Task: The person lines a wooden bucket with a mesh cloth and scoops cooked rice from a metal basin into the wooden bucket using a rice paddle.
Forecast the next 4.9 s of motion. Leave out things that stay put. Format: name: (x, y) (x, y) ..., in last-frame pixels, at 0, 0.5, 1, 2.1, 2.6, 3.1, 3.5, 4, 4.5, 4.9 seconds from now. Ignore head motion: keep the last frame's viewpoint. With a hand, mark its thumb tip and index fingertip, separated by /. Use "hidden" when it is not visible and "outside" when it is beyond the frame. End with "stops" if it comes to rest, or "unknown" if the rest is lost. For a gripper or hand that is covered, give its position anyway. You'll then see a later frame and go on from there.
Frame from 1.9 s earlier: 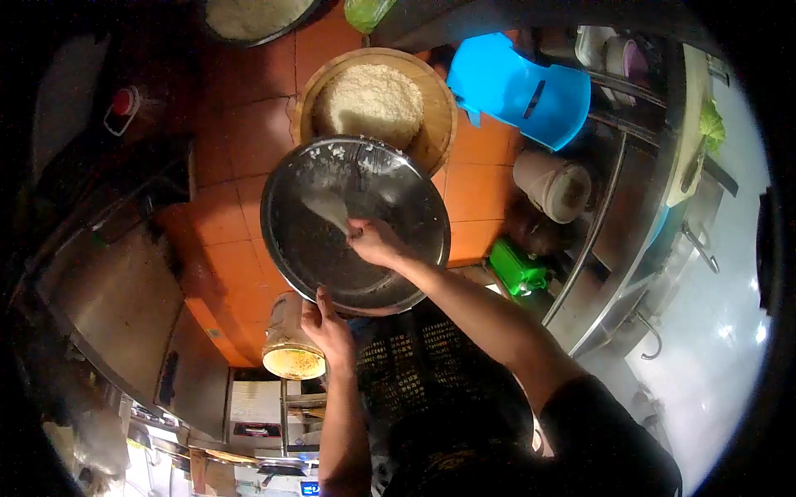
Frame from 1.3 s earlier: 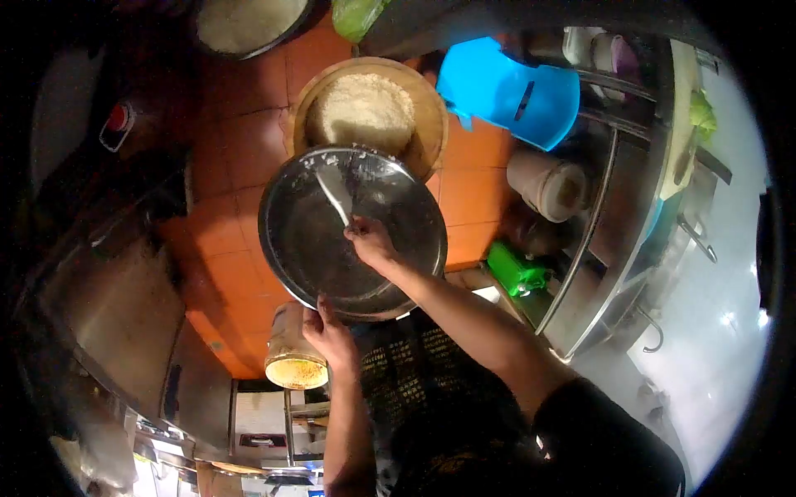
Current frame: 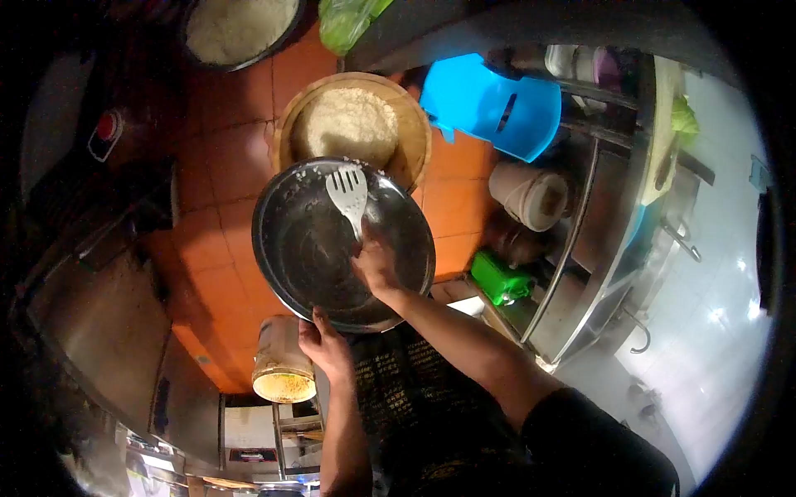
steel basin with a few rice grains: (343, 245) (339, 246) (340, 247) (331, 255) (378, 279) (591, 334) (603, 334) (601, 340) (587, 322) (588, 322)
white slotted rice paddle: (351, 201) (413, 200) (360, 160) (428, 161) (479, 352) (611, 389) (617, 381) (611, 376) (603, 364) (607, 360)
left hand: (317, 311)/(318, 303) (309, 313)/(310, 304) (310, 315)/(314, 310) (306, 341)/(302, 333) (339, 389)/(338, 381) (577, 394)/(578, 377) (611, 371)/(612, 356) (620, 358)/(620, 349) (599, 329)/(599, 323) (610, 360)/(607, 349)
right hand: (357, 248)/(365, 220) (415, 241)/(425, 217) (360, 198)/(368, 180) (455, 214)/(455, 188) (493, 388)/(508, 370) (595, 421)/(606, 410) (601, 408)/(607, 402) (596, 397)/(600, 394) (592, 380)/(595, 377) (593, 381)/(598, 380)

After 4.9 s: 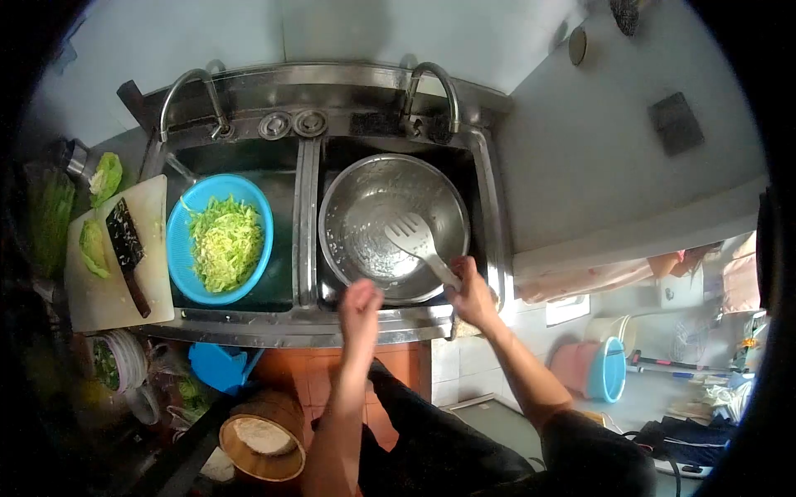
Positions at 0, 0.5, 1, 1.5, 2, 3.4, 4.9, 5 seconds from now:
white slotted rice paddle: (419, 245) (389, 275) (377, 287) (366, 290) (435, 314) (274, 389) hidden hidden
steel basin full of cooked rice: (218, 463) (218, 463) (218, 463) (218, 463) (218, 463) (218, 463) (199, 441) (198, 440)
left hand: (380, 291)/(370, 283) (396, 308)/(401, 307) (384, 333)/(389, 332) (374, 333)/(381, 331) (410, 375)/(408, 371) outside (223, 461)/(225, 459) (220, 461)/(223, 459)
right hand: (450, 282)/(459, 259) (420, 205)/(431, 178) (418, 131)/(420, 128) (392, 278)/(397, 255) (444, 293)/(437, 289) (272, 411)/(265, 407) (170, 412)/(165, 415) (170, 412)/(165, 412)

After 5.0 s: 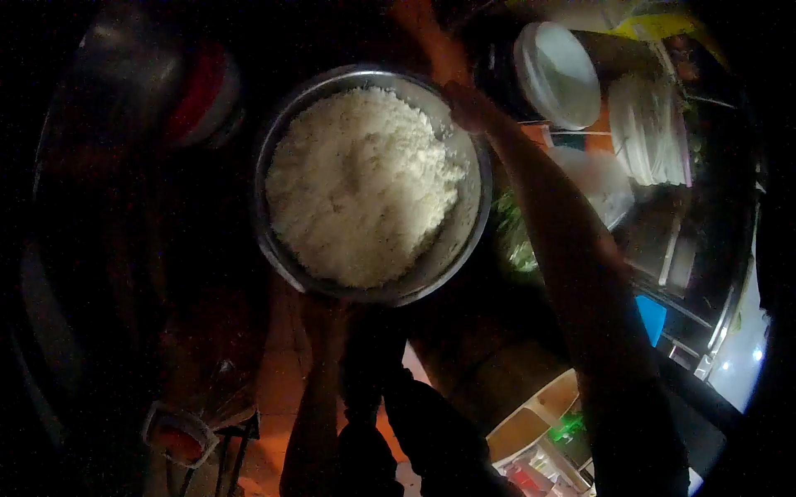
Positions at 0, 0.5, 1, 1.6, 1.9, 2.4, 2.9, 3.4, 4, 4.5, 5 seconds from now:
white slotted rice paddle: hidden hidden (286, 85) (286, 85) (286, 85) (286, 85) (286, 85) (259, 90) (90, 224) hidden (81, 273)
steel basin full of cooked rice: (371, 184) (284, 164) (68, 270) (60, 270) (75, 279) (113, 281) (102, 284) (102, 283) (65, 277) (73, 303) (78, 312)
left hand: (350, 295)/(332, 279) (169, 324)/(165, 281) unknown
right hand: (451, 111)/(441, 86) (488, 94)/(480, 62) (212, 359)/(250, 363) (224, 394)/(236, 414) (223, 410)/(224, 405) (257, 386)/(255, 388) (261, 361)/(283, 382) (267, 104)/(275, 108) unknown

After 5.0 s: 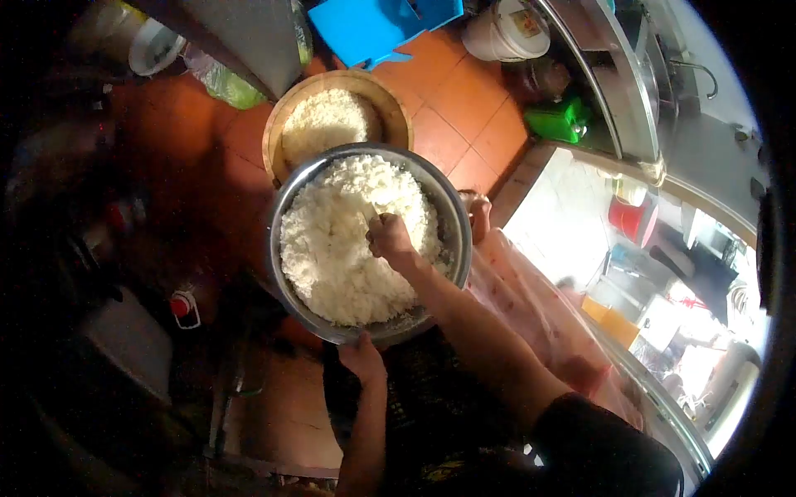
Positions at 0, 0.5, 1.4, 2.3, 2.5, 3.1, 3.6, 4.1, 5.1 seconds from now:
white slotted rice paddle: (371, 211) (361, 177) (345, 218) (430, 271) (413, 255) (377, 212) (365, 185) (401, 238) (358, 187)
left hand: (362, 328)/(352, 328) (361, 331)/(346, 331) (371, 330)/(351, 337) (374, 332)/(358, 333) (376, 327)/(365, 328) (381, 323)/(378, 327) stops
right hand: (373, 218)/(370, 229) (372, 201)/(373, 216) (347, 226)/(346, 241) (459, 295)/(467, 305) (434, 277)/(436, 279) (381, 220)/(391, 230) (378, 196)/(383, 209) (434, 251)/(447, 268) (371, 196)/(374, 211)

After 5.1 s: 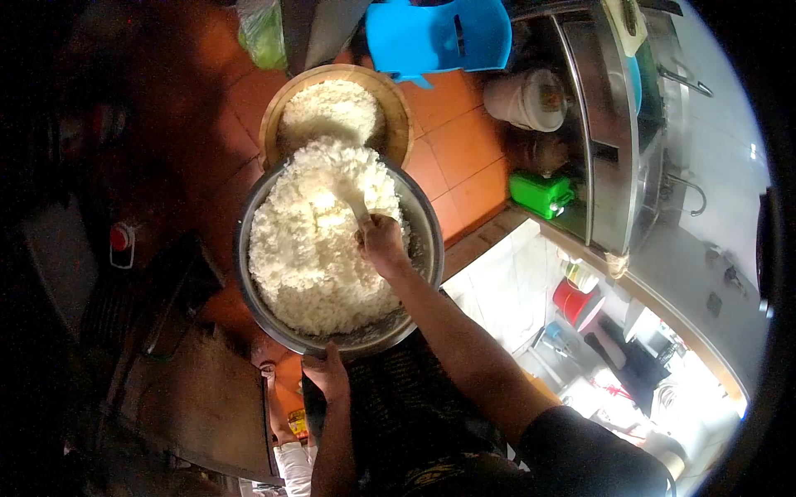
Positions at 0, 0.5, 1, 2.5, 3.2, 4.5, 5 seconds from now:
white slotted rice paddle: (352, 200) (364, 305) (329, 230) (366, 251) (380, 197) (340, 222) (357, 184)
right hand: (362, 214)/(360, 231) (391, 328)/(392, 342) (335, 240)/(331, 248) (376, 260)/(382, 276) (368, 213)/(371, 230) (346, 234)/(348, 244) (375, 213)/(370, 224)

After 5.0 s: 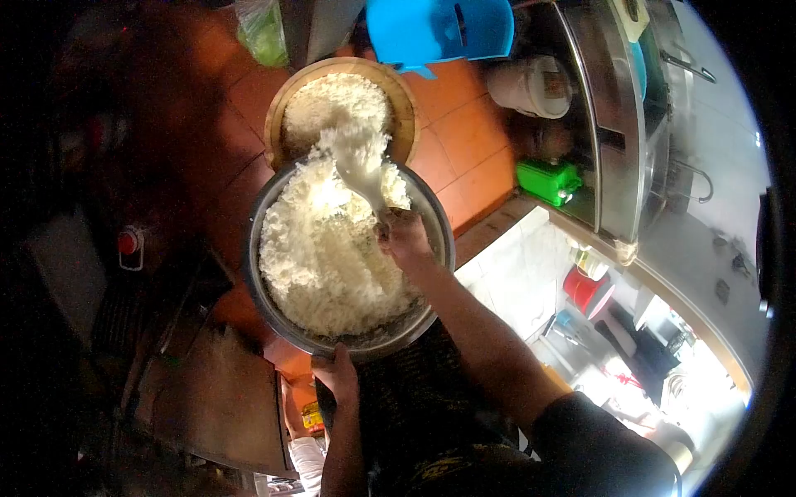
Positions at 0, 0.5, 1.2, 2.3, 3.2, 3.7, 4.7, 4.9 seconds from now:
white slotted rice paddle: (366, 181) (375, 252) (366, 253) (377, 306) (339, 232) (358, 194) (367, 256) (349, 225)
right hand: (384, 210)/(379, 220) (403, 282)/(408, 283) (365, 275)/(370, 288) (405, 313)/(409, 328) (338, 254)/(340, 262) (369, 213)/(364, 223) (385, 293)/(383, 290) (364, 262)/(363, 263)

